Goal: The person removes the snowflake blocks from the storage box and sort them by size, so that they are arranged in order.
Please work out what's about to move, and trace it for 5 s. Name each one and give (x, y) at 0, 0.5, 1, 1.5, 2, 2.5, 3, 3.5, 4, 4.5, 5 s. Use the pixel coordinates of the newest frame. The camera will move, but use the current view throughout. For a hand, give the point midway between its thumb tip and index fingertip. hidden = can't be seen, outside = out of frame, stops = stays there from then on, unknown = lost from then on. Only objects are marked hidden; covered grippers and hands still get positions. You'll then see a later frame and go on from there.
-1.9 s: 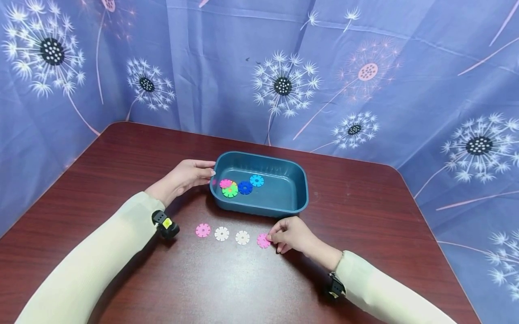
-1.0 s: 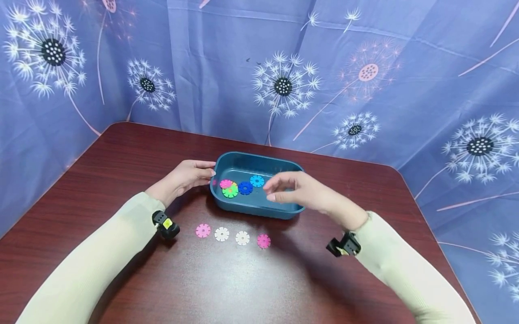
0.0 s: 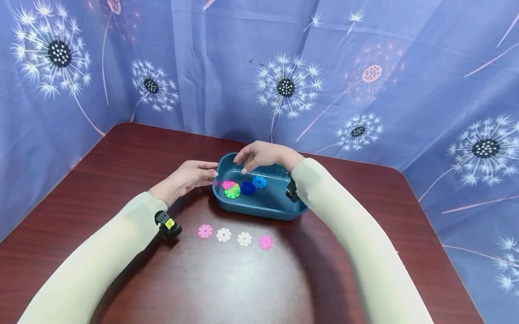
small pink snowflake block: (229, 184) (229, 184) (228, 184) (231, 181) (243, 166) (263, 168) (284, 204) (288, 235) (289, 245) stops
right hand: (241, 167) (231, 178) (231, 183) (234, 177) (247, 162) (269, 165) (290, 201) (293, 233) (295, 242) stops

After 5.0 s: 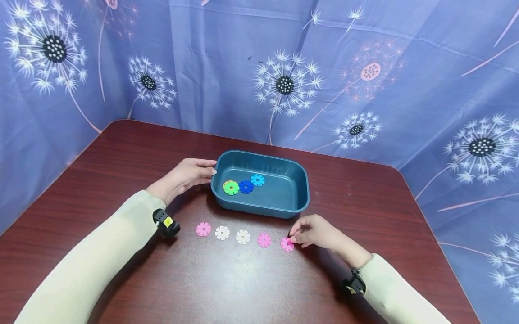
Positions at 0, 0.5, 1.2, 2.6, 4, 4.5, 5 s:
green snowflake block: (231, 187) (231, 187) (231, 187) (231, 188) (239, 169) (273, 173) (300, 206)
right hand: (292, 239) (295, 203) (271, 167) (233, 187) (245, 164) (281, 168) (308, 202)

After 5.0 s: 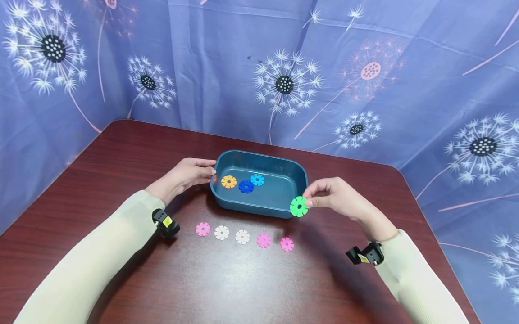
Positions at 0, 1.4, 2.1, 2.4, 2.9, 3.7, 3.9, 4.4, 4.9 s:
green snowflake block: (299, 206) (312, 244) stops
light blue snowflake block: (257, 180) (257, 180) (257, 180) (257, 180) (257, 180) (257, 180) (257, 180) (248, 181) (243, 184)
right hand: (307, 202) (318, 241) (316, 241) (321, 222) (302, 170) (260, 161) (261, 171) (255, 177) (246, 180)

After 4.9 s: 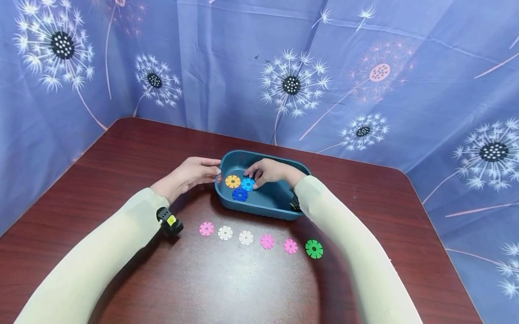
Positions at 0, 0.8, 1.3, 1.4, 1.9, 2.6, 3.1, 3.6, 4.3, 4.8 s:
light blue snowflake block: (248, 184) (248, 183) (260, 167) (264, 165) (301, 186) (339, 233) (341, 251) stops
right hand: (251, 180) (254, 178) (266, 162) (270, 161) (310, 183) (345, 232) (347, 248) (346, 249) (345, 223) (317, 167)

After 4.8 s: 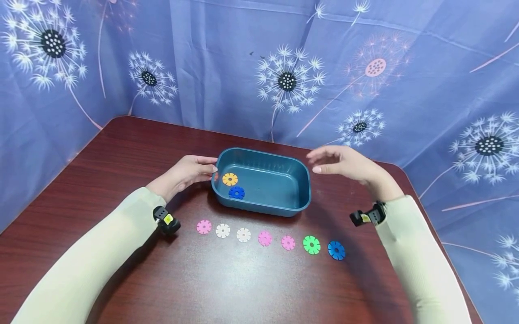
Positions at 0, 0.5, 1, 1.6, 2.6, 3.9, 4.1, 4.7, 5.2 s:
dark blue snowflake block: (237, 193) (237, 193) (237, 193) (236, 192) (242, 185) (309, 197) (323, 211) (350, 242) (361, 250)
right hand: (314, 164) (277, 151) (250, 173) (240, 188) (245, 180) (320, 195) (332, 210) (358, 242) (370, 249)

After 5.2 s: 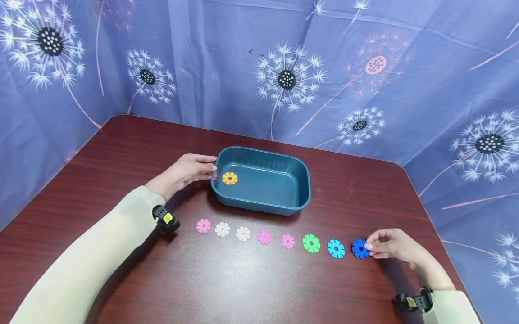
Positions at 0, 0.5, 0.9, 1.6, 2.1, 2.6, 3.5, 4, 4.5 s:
orange snowflake block: (230, 178) (230, 178) (230, 178) (230, 178) (230, 178) (230, 179) (232, 176) (254, 156) (299, 173)
right hand: (369, 247) (367, 247) (367, 245) (324, 172) (264, 157) (234, 172) (235, 173) (260, 153) (308, 170)

